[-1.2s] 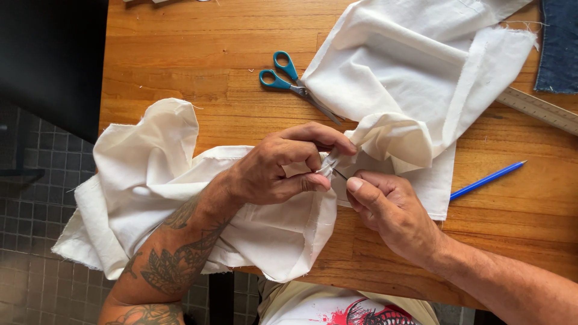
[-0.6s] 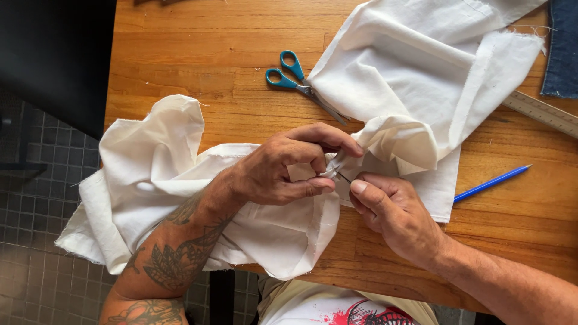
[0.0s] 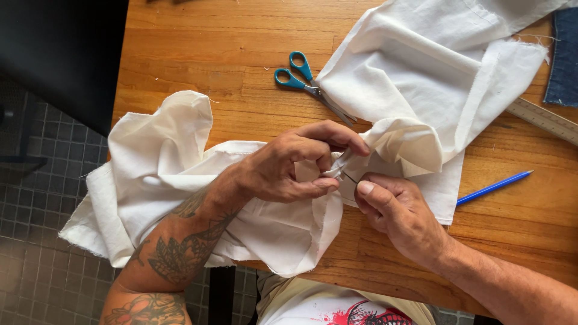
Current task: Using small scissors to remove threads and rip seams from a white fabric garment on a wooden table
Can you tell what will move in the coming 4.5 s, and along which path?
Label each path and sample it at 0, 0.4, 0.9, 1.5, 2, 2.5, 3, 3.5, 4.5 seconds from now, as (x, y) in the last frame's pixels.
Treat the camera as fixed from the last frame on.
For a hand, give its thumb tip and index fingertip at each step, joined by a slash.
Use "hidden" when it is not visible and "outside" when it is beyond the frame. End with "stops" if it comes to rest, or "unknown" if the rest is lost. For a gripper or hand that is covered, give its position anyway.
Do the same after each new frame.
small dark thread snips: (356, 182) (354, 180) (353, 179) (417, 148) (412, 135) (428, 136) (409, 135) (361, 180) (354, 174)
white fabric piece with frayed edges: (183, 188) (181, 190) (173, 192) (185, 189) (186, 182) (195, 179) (174, 188) (172, 181) (175, 179)
white hemmed garment panel: (426, 93) (425, 96) (420, 96) (424, 81) (423, 71) (426, 70) (422, 81) (413, 89) (420, 89)
left hand: (339, 182)/(316, 179) (339, 183)/(315, 179) (334, 182)/(313, 178) (352, 182)/(342, 172) (341, 162)/(330, 157) (357, 151)/(350, 150) (343, 199)/(339, 193) (335, 171)/(315, 167) (336, 180)/(319, 171)
right hand: (362, 183)/(370, 211) (358, 182)/(373, 210) (359, 180)/(377, 210) (387, 145)/(404, 161) (388, 127)/(394, 143) (406, 120)/(412, 140) (389, 122)/(391, 146) (367, 186)/(367, 206) (362, 174)/(367, 205)

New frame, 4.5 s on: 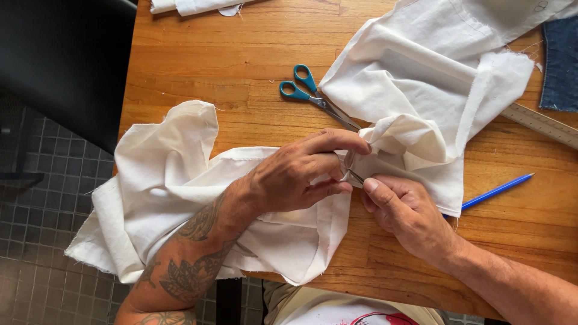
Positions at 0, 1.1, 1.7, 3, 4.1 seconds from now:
small dark thread snips: (361, 181) (358, 181) (360, 181) (374, 180) (382, 159)
white fabric piece with frayed edges: (190, 192) (189, 193) (187, 194) (188, 198) (198, 295)
white hemmed garment panel: (426, 99) (427, 100) (428, 99) (433, 107) (407, 123)
left hand: (349, 188)/(329, 180) (349, 189)/(330, 184) (349, 187)/(329, 186) (322, 175)/(308, 175) (310, 269)/(274, 227)
right hand: (370, 182)/(375, 212) (364, 182)/(375, 211) (366, 180)/(377, 209) (375, 188)/(384, 206) (337, 177)/(337, 171)

